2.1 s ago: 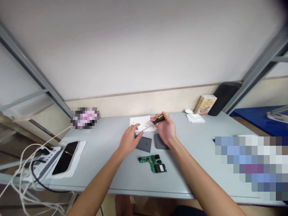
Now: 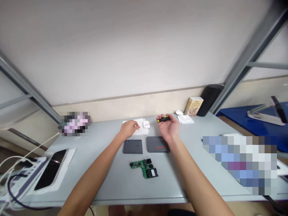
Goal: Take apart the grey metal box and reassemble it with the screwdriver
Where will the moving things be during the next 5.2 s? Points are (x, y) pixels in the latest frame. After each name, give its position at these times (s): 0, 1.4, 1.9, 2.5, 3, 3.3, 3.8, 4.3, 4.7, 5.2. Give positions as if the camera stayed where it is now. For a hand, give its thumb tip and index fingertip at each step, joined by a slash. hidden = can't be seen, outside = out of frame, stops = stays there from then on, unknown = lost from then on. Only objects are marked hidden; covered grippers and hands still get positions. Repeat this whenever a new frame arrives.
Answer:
black and yellow screwdriver: (161, 120) (154, 139) stops
green circuit board: (145, 168) (147, 169) (144, 163) stops
grey metal base plate: (133, 146) (133, 146) (133, 146) (125, 145) stops
grey metal box cover with red logo: (158, 145) (148, 143) stops
left hand: (139, 127)/(138, 128) (144, 171)/(143, 163) (139, 162)/(138, 158) (123, 140)/(124, 144) (124, 139)/(125, 143) (124, 139)/(125, 144) (120, 137)/(122, 139) stops
right hand: (168, 115)/(168, 115) (147, 138)/(146, 140) stops

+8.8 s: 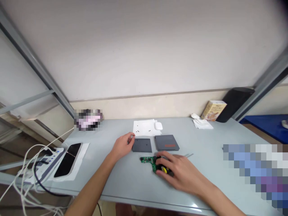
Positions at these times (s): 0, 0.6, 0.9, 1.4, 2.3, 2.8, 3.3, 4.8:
black and yellow screwdriver: (171, 168) (164, 150) (155, 148) (158, 150) (160, 150) (159, 149) (176, 132) (163, 131)
green circuit board: (153, 163) (150, 145) (144, 145) (145, 146) (145, 146) stops
left hand: (133, 138)/(135, 138) (131, 138)/(133, 140) (131, 138)/(133, 140) (133, 139)/(135, 142) (133, 140)/(137, 143) (134, 140)/(137, 143) (140, 143)/(143, 140) (142, 141)/(144, 135)
right hand: (158, 165)/(157, 163) (155, 153)/(154, 149) (149, 151)/(148, 148) (150, 153)/(149, 149) (150, 152)/(150, 150) (151, 153)/(150, 151) (171, 125)/(167, 127) (163, 128)/(161, 131)

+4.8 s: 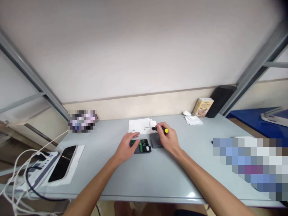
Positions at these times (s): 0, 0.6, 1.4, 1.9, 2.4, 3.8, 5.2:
black and yellow screwdriver: (158, 129) (155, 137) (157, 132) (155, 133) (155, 133) (158, 132) (155, 133)
left hand: (137, 140)/(139, 134) (136, 139)/(137, 137) (141, 142)/(142, 142) (146, 153)/(146, 138) (146, 152)/(146, 140) (142, 146)/(143, 145) (146, 152)/(147, 140)
right hand: (157, 126)/(156, 129) (155, 132)/(152, 137) (158, 131)/(160, 124) (154, 131)/(155, 125) (155, 131)/(155, 125) (159, 128)/(161, 124) (155, 131)/(155, 126)

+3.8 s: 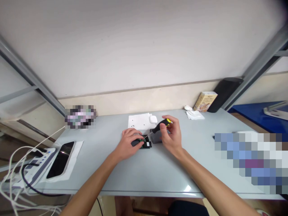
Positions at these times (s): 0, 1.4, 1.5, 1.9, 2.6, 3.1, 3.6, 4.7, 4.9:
black and yellow screwdriver: (158, 127) (156, 129) (156, 129) (155, 129) (153, 129) (143, 128) (153, 125) (152, 127) (154, 128)
left hand: (142, 141)/(143, 140) (146, 148)/(147, 136) (146, 148)/(147, 136) (146, 147)/(148, 136) (146, 146)/(148, 137) (146, 147)/(146, 139) (146, 147)/(145, 143) stops
right hand: (160, 124)/(162, 119) (155, 127)/(156, 121) (155, 127)/(154, 121) (154, 127)/(154, 121) (153, 128)/(152, 122) (142, 129)/(140, 126) (152, 116)/(149, 116) (154, 117)/(156, 123) (156, 114)/(157, 123)

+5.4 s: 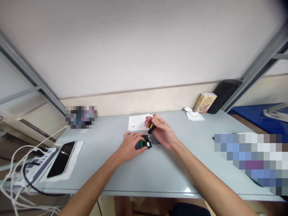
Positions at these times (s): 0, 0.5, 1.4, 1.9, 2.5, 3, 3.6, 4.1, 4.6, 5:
right hand: (152, 119)/(155, 123) (157, 113)/(154, 121) (159, 113)/(155, 117) (155, 118)/(157, 122) (158, 113)/(154, 117) (155, 118)/(157, 121) (155, 117)/(155, 119) (156, 115)/(154, 118) (158, 114)/(152, 119) (151, 117)/(151, 119)

